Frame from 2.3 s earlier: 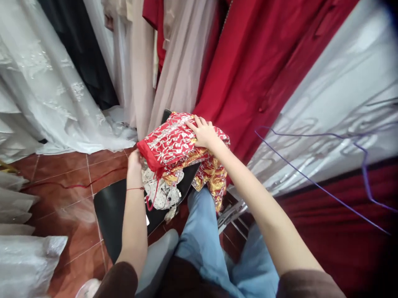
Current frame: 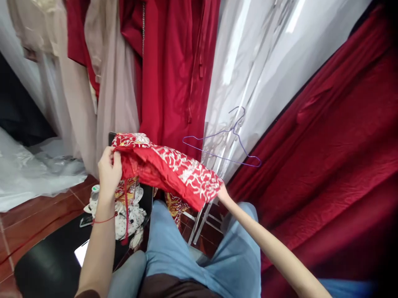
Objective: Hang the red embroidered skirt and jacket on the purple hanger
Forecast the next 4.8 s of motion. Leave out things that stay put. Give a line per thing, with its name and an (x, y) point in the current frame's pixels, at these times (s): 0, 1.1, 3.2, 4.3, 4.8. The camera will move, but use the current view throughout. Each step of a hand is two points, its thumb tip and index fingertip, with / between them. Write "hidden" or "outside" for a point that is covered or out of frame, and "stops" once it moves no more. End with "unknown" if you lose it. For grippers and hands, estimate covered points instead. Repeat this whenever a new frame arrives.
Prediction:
red embroidered skirt: (171, 170) (207, 202) (231, 201) (222, 205) (214, 202)
left hand: (118, 151)/(121, 153) (203, 153)/(206, 153) unknown
right hand: (206, 180)/(205, 179) (205, 236)/(199, 225) (261, 155)/(260, 157) (249, 156)/(249, 155) (247, 158)/(245, 157)

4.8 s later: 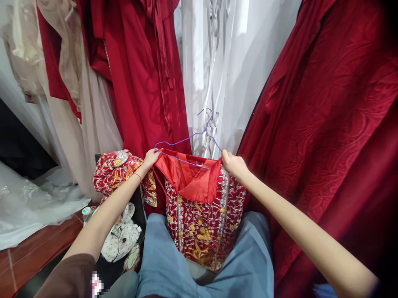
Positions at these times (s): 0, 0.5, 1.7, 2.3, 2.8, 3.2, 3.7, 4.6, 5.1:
red embroidered skirt: (199, 207) (190, 199) (204, 206) (196, 206) (189, 205) (189, 206) (190, 207) (197, 204) (205, 196)
purple wire hanger: (198, 147) (192, 146) (206, 146) (207, 141) stops
left hand: (162, 149)/(161, 153) (155, 140)/(148, 141) (183, 147)/(180, 150) (182, 161)/(187, 151) (183, 160)/(185, 154) (181, 160)/(185, 155) (180, 161)/(184, 154) (180, 157)/(181, 153) (179, 154)/(176, 148)
right hand: (224, 156)/(224, 156) (218, 156)/(218, 157) (232, 154)/(234, 153) (201, 174)/(194, 164) (197, 166)/(194, 165) (197, 166)/(197, 166) (203, 165)/(202, 166) (197, 178)/(199, 184) (191, 190)/(193, 193)

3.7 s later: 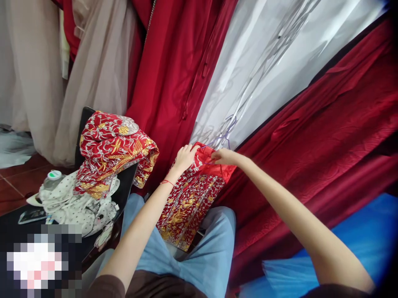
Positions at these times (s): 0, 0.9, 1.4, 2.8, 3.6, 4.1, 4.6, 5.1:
red embroidered skirt: (192, 197) (202, 196) (205, 190) (203, 189) stops
left hand: (193, 152)/(197, 147) (198, 150)/(197, 145) (197, 145)/(193, 138) (193, 194)/(192, 197) (200, 149)/(200, 142) (193, 144)/(193, 138) (204, 138)/(198, 138) (200, 146)/(201, 149)
right hand: (214, 163)/(213, 163) (207, 173)/(205, 179) (190, 181)/(191, 184) (208, 166)/(207, 172) (236, 163)/(239, 153) (236, 163)/(235, 156) (237, 170)/(236, 168) (237, 169)/(235, 168)

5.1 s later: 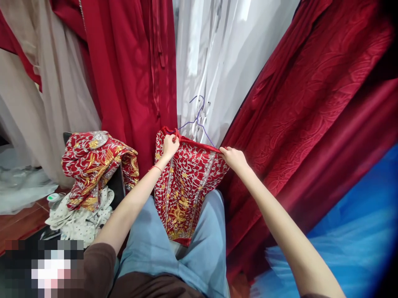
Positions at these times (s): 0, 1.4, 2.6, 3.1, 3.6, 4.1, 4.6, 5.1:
left hand: (177, 139)/(179, 142) (169, 186)/(170, 189) (171, 184)/(172, 187) (167, 183)/(165, 188) (168, 184)/(167, 191) (165, 185)/(165, 192) (168, 185)/(166, 192) (170, 186)/(168, 193)
right hand: (221, 153)/(222, 152) (181, 182)/(177, 186) (175, 195)/(172, 197) (166, 196)/(172, 208) (168, 168)/(169, 175) (164, 176)/(165, 185) (171, 177)/(172, 172) (179, 173)/(174, 171)

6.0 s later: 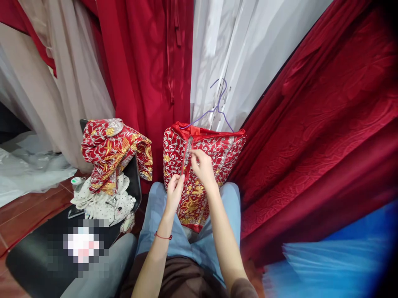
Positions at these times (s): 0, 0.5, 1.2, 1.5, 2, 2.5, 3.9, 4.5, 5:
right hand: (194, 157)/(186, 155) (192, 165)/(187, 170) (200, 143)/(202, 142) (189, 133)/(190, 130) (200, 130)/(198, 134) (200, 144)/(200, 144) (192, 142)/(193, 144) (210, 133)/(208, 131) (229, 136)/(231, 129)

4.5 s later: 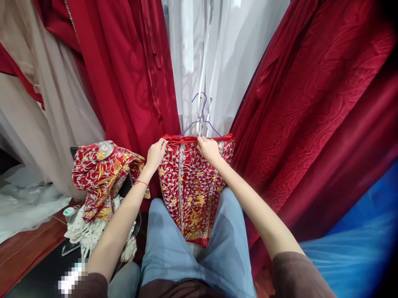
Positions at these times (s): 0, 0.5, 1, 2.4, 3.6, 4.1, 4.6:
red embroidered skirt: (195, 184) (197, 184) (198, 181) (193, 185) (176, 186) stops
red and gold embroidered jacket: (104, 174) (104, 174) (104, 174) (104, 174) (94, 177) (63, 188) (94, 165)
left hand: (167, 141)/(168, 144) (166, 143)/(168, 135) (164, 134)/(163, 134) (159, 160)/(160, 167) (121, 183)/(128, 182) unknown
right hand: (199, 143)/(198, 141) (218, 143)/(219, 136) (234, 143)/(238, 144) (242, 135)/(239, 141) (118, 179)/(111, 172) (99, 157)/(102, 153) (135, 147)/(132, 115)

